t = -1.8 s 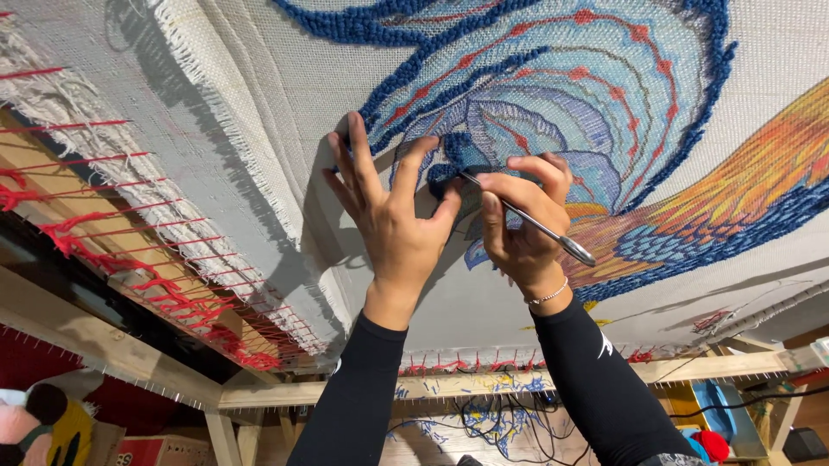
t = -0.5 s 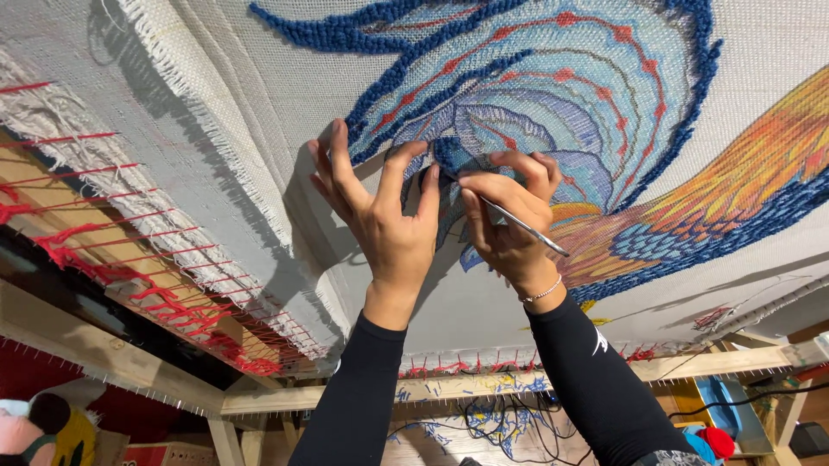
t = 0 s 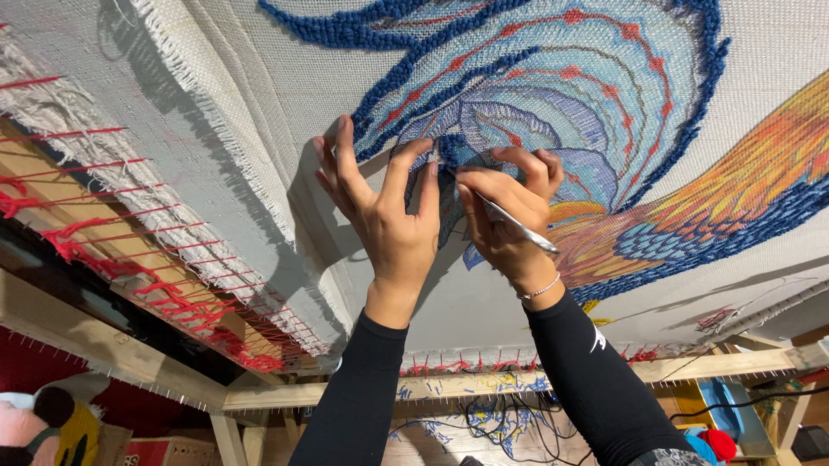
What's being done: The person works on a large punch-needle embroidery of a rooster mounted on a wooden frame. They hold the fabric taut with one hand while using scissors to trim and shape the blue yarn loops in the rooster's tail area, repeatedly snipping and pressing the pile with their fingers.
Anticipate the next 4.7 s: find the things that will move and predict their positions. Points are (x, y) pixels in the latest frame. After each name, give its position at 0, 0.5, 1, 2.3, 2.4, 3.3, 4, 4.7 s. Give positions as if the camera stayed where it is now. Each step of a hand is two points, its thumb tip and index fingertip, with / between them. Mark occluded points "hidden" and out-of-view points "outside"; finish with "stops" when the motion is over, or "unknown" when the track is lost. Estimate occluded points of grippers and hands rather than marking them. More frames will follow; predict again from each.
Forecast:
small silver scissors: (510, 219) (507, 218) (512, 221) (509, 221) (514, 225) (514, 226) (508, 225) (500, 245)
left hand: (434, 166)/(425, 146) (433, 166)/(424, 145) (433, 167)/(425, 144) (435, 176)/(431, 140) (435, 174)/(429, 142) (434, 177)/(428, 143) (437, 178)/(427, 144) (440, 210)/(433, 157)
right hand: (463, 183)/(463, 180) (462, 182)/(462, 178) (464, 184)/(464, 178) (460, 186)/(462, 183) (463, 188)/(464, 186) (467, 188)/(467, 185) (462, 187)/(464, 184) (458, 210)/(458, 204)

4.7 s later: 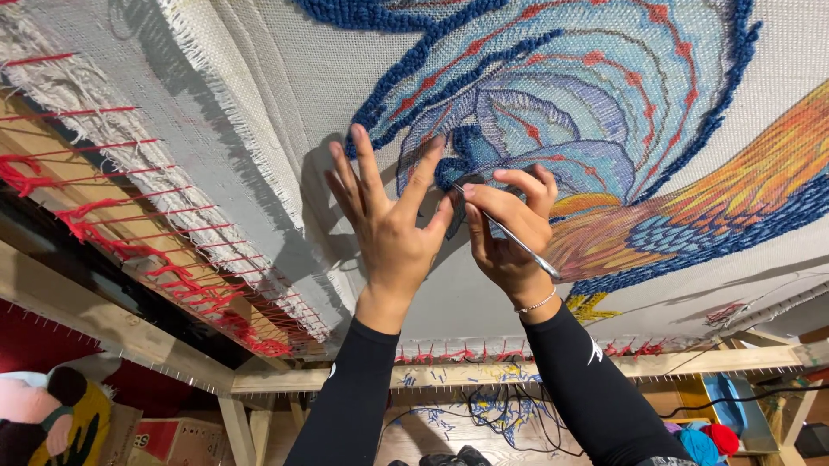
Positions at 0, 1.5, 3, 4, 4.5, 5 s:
small silver scissors: (510, 234) (488, 218) (492, 214) (501, 215) (497, 213) (505, 212)
left hand: (450, 199)/(444, 144) (432, 166)/(372, 121) (435, 165)/(372, 118) (439, 166)/(374, 118) stops
right hand: (469, 199)/(468, 193) (451, 180)/(453, 171) (452, 175)/(454, 169) (458, 180)/(459, 175) stops

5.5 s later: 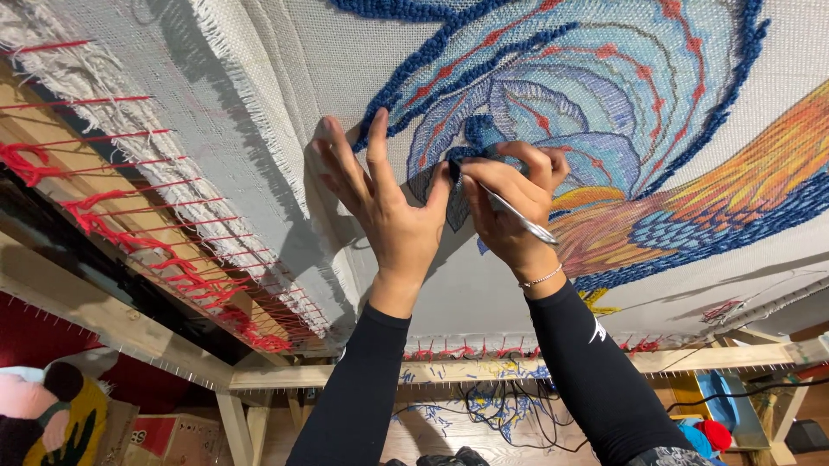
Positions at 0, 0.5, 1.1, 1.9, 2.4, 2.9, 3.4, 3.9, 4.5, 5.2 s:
small silver scissors: (510, 211) (505, 210) (506, 209) (505, 210) (495, 215) (506, 209) (498, 212) (509, 209) (490, 211) (523, 221)
right hand: (465, 173)/(467, 172) (464, 171)/(465, 167) (464, 173)/(464, 171) (464, 175)/(465, 172) (455, 174)/(455, 168) (463, 174)/(463, 173) (456, 175)/(457, 169) (464, 176)/(464, 173) (456, 176)/(454, 169) (485, 191)/(482, 186)

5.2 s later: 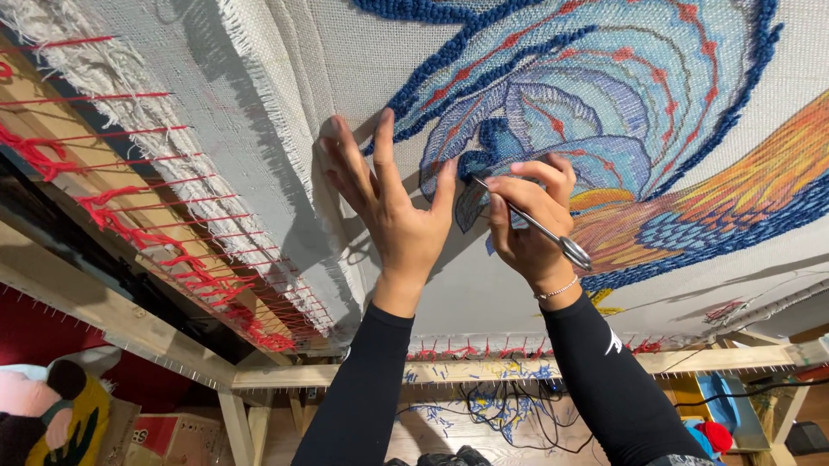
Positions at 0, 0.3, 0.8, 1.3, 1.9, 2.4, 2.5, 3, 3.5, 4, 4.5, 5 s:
small silver scissors: (534, 223) (530, 237) (520, 235) (494, 225) (503, 224) (516, 224) (515, 224) (513, 224) (518, 221) (508, 217) (514, 216) (519, 217)
left hand: (453, 163)/(384, 115) (459, 169)/(385, 121) (457, 178)/(386, 131) (448, 171)/(369, 127) stops
right hand: (495, 192)/(493, 187) (494, 203)/(494, 196) (480, 195)/(480, 188) (460, 185)/(460, 176) (465, 184)/(466, 178) (473, 186)/(475, 183) (471, 185)/(473, 181) (470, 189)/(472, 184) (476, 187)/(477, 184) (469, 179)/(470, 177) stops

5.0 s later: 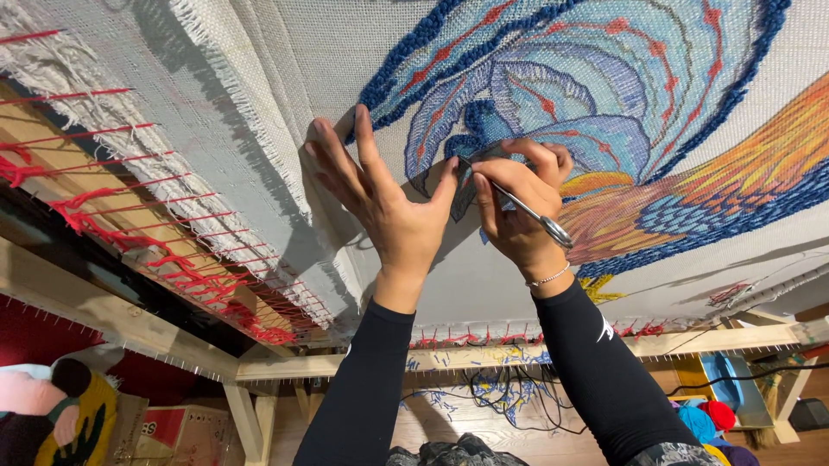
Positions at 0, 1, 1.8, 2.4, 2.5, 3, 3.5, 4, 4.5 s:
right hand: (474, 173)/(476, 171) (471, 167)/(472, 163) (484, 183)/(484, 179) (482, 187)/(483, 183) (479, 187)/(479, 184) (472, 181)/(473, 176) (474, 188)/(477, 184) (468, 178)/(472, 175) (471, 184)/(471, 182)

